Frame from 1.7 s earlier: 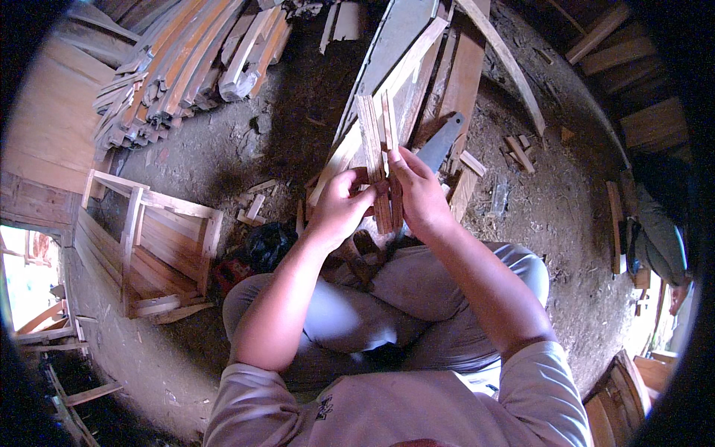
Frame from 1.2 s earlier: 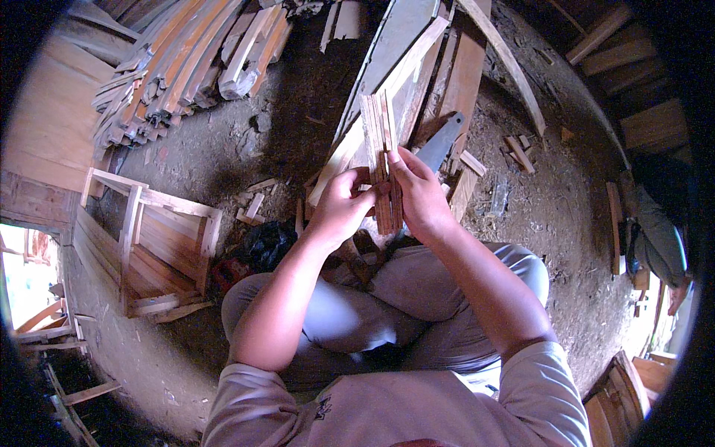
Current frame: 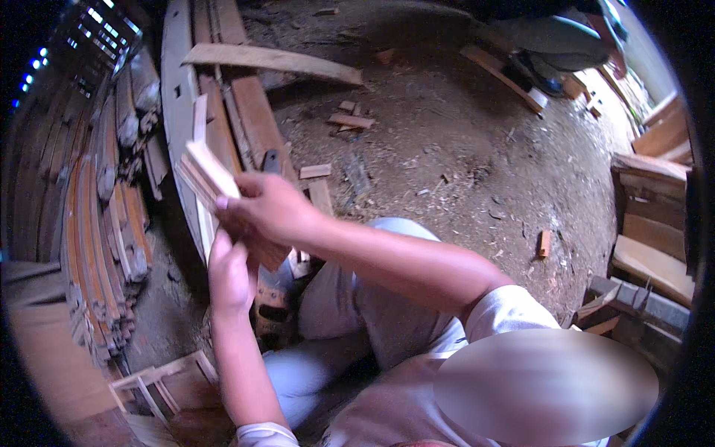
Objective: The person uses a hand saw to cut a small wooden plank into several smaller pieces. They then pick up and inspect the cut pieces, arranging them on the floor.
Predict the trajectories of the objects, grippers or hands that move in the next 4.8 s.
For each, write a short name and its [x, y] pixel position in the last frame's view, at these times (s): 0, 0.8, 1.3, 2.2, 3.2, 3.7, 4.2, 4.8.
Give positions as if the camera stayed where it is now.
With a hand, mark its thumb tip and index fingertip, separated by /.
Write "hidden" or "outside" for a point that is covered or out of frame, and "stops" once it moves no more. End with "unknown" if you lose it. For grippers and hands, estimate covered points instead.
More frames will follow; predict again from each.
bundle of thin wooden slats: [227, 201] [378, 138] [381, 144] [369, 157] [362, 136] [327, 118] [358, 120] [363, 129]
thin wooden slat: hidden [434, 150] [424, 134] [428, 144] [426, 135] stops
thin wooden slat: hidden hidden hidden hidden [422, 134] [362, 154] [368, 149] [368, 149]
left hand: [245, 232]/[241, 203] [385, 151]/[379, 151] [383, 159]/[382, 157] [368, 171]/[360, 170] [372, 152]/[366, 150] [346, 123]/[338, 130] [365, 124]/[367, 126] [375, 129]/[377, 129]
right hand: [222, 204]/[229, 201] [439, 183]/[444, 169] [435, 153]/[438, 136] [440, 161]/[433, 151] [439, 138]/[433, 134] [382, 162]/[371, 153] [375, 140]/[371, 128] [404, 146]/[401, 135]

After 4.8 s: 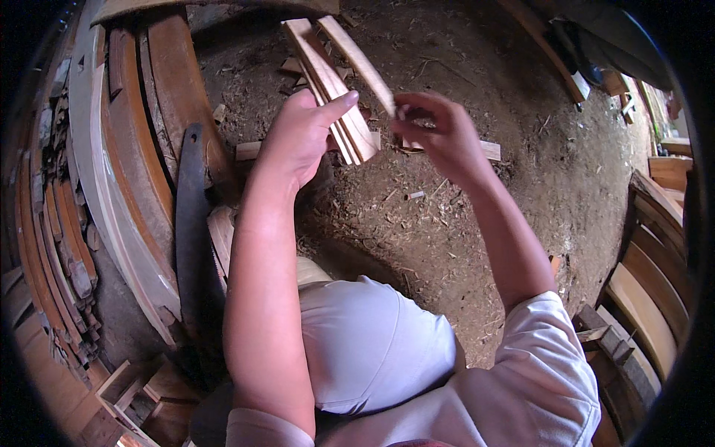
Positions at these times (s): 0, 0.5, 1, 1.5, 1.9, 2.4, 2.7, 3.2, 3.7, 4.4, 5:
bundle of thin wooden slats: [332, 92] [330, 94] [341, 96] [274, 83] [314, 82] hidden hidden hidden hidden hidden hidden
thin wooden slat: [360, 64] [454, 117] [461, 125] stops
thin wooden slat: hidden hidden hidden [333, 78] [364, 117] stops
thin wooden slat: hidden hidden hidden hidden hidden [387, 64] [458, 102] [446, 94] [447, 91] [464, 104] [435, 94]
thin wooden slat: hidden hidden hidden hidden hidden [326, 90] [333, 97] [330, 101] [275, 77] [275, 76] [304, 73]
left hand: [354, 95]/[357, 92] [353, 105]/[349, 99] [368, 113]/[360, 103] [292, 82]/[297, 88] [341, 85]/[339, 85] [347, 91]/[353, 100] [345, 100]/[342, 106] [330, 90]/[335, 98] [277, 68]/[288, 62] [294, 61]/[296, 66] [338, 65]/[337, 63]
right hand: [399, 123]/[397, 103] [493, 133]/[485, 121] [441, 122]/[442, 96] [372, 112]/[363, 93] [345, 123]/[345, 84] [415, 121]/[405, 84] [480, 116]/[472, 101] [473, 113]/[466, 92] [471, 107]/[461, 92] [492, 122]/[484, 105] [409, 97]/[400, 64]

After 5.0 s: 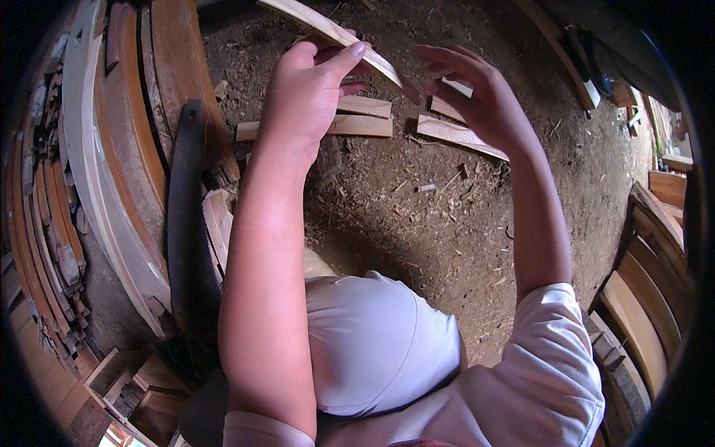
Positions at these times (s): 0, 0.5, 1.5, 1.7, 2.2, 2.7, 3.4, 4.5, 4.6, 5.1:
thin wooden slat: [355, 105] [355, 105] [355, 105] [355, 105] [355, 105] [355, 105] [355, 105] [355, 105] [321, 98] [319, 99]
thin wooden slat: [457, 86] [472, 97] [430, 71] [386, 52] [380, 70] [324, 65] [253, 56] [342, 83] [343, 83] [328, 85]
thin wooden slat: [344, 39] [364, 58] [395, 69] [386, 67] [386, 34] [483, 100] stops
brown wooden offcut: [354, 48] [354, 48] [354, 48] [354, 48] [354, 48] [354, 48] [336, 18] [345, 20] stops
left hand: [363, 44]/[359, 42] [363, 39]/[368, 56] [385, 50]/[394, 60] [372, 41]/[377, 47] [365, 41]/[360, 44] [301, 43]/[294, 42] [222, 56]/[216, 63] [319, 123]/[303, 113] [324, 138]/[311, 119] [359, 164]/[324, 132]
right hand: [430, 87]/[423, 52] [490, 110]/[483, 101] [447, 81]/[445, 69] [403, 70]/[404, 58] [432, 82]/[430, 64] [509, 115]/[512, 96] [344, 43]/[332, 31] [371, 85]/[359, 71] [369, 91]/[357, 72] [353, 109]/[338, 82]

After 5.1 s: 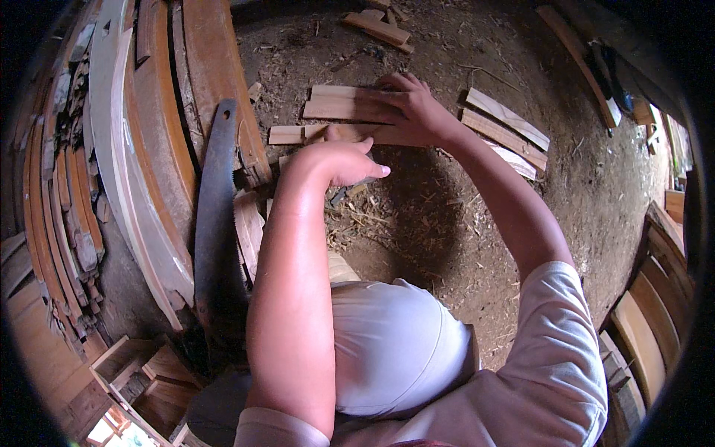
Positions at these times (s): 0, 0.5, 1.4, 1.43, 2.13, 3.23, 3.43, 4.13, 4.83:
thin wooden slat: [357, 111] [348, 120] [374, 110] [374, 110] [374, 110] [374, 110] [374, 110] [384, 111] [386, 113]
thin wooden slat: [360, 94] [358, 102] [381, 98] stops
short small wooden piece: [289, 135] [289, 135] [315, 142] [315, 142] [288, 105] [441, 119] [434, 122] stops
left hand: [389, 173]/[354, 139] [414, 183]/[367, 152] [298, 142]/[287, 133] [299, 143]/[289, 135] [272, 102]/[269, 101] [364, 122]/[313, 88] [364, 129]/[320, 98] [361, 134]/[332, 100] [366, 134]/[334, 97]
right hand: [383, 118]/[370, 91] [387, 125]/[371, 100] [401, 141]/[376, 122] [402, 141]/[377, 122] [399, 141]/[378, 124] [444, 113]/[443, 90] [435, 119]/[438, 96] [436, 144]/[439, 98] [431, 149]/[429, 101]

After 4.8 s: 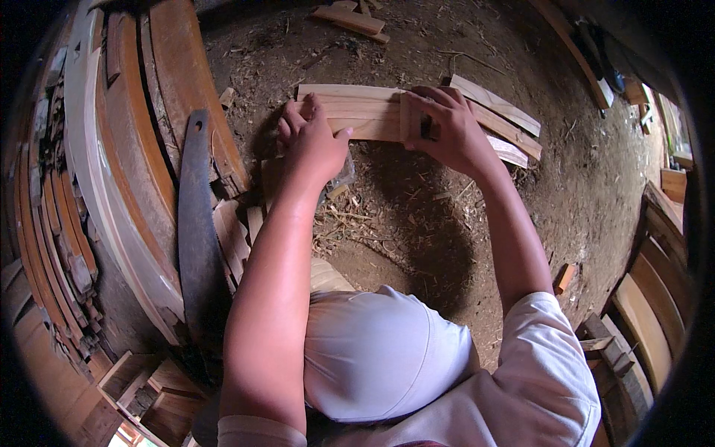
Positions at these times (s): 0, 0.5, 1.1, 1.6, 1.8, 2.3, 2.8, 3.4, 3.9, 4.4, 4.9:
thin wooden slat: [366, 130] [364, 130] [364, 131] [363, 132] [361, 136] [362, 134] [364, 134] [350, 144] stops
thin wooden slat: [360, 110] [356, 109] [356, 111] [357, 112] [355, 116] [357, 114] [357, 113] [346, 128] stops
thin wooden slat: [356, 92] [354, 91] [354, 91] [356, 92] [353, 93] [353, 93] [354, 92] [357, 115] stops
short small wooden piece: [410, 118] [409, 116] [409, 117] [410, 119] [409, 123] [410, 120] [409, 121] [414, 121] [418, 115] [497, 189] [127, 364]
left hand: [346, 131]/[310, 96] [347, 130]/[311, 95] [343, 133]/[311, 95] [345, 136]/[312, 98] [342, 137]/[310, 100] [343, 134]/[314, 96] [359, 140]/[337, 94] [366, 137]/[340, 93] [372, 121]/[333, 78] [83, 292]/[96, 266] [128, 356]/[102, 339]
right hand: [415, 142]/[409, 92] [413, 142]/[409, 91] [415, 142]/[411, 93] [416, 143]/[413, 96] [412, 148]/[415, 107] [412, 143]/[414, 98] [414, 146]/[412, 100] [418, 147]/[416, 106] [424, 140]/[418, 81] [471, 285]/[541, 99] [122, 391]/[107, 343]

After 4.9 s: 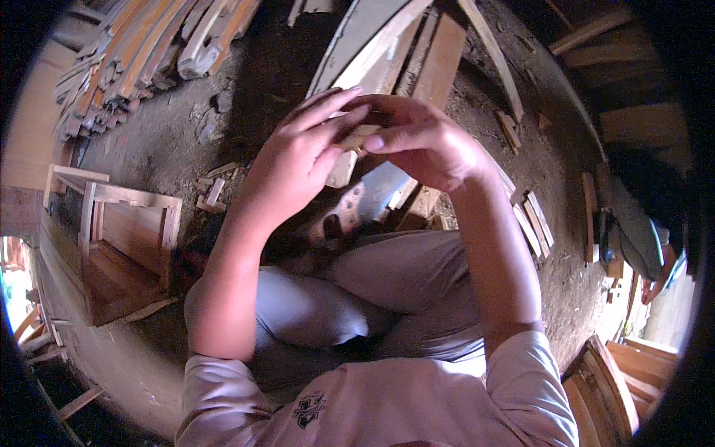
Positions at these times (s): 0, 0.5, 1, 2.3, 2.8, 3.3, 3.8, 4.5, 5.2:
short small wooden piece: [357, 139] [337, 123] [190, 93] [242, 115] [218, 123] [227, 126] [256, 100] [365, 114] [368, 107]
long pale wooden strip: [369, 54] [369, 54] [369, 54] [353, 79] [385, 90] [398, 96] [356, 106] [281, 142] [271, 153]
left hand: [339, 137]/[364, 103] [312, 137]/[338, 102] [201, 97]/[202, 106] [253, 140]/[239, 121] [240, 154]/[231, 130] [246, 154]/[236, 133] [269, 118]/[249, 108] [365, 134]/[359, 95] [360, 128]/[361, 88]
right hand: [373, 141]/[341, 109] [370, 109]/[359, 134] [396, 110]/[385, 115] [420, 79]/[410, 90] [509, 84]/[501, 63] [507, 79]/[507, 72] [481, 84]/[458, 72] [415, 106]/[398, 94] [417, 98]/[392, 97]

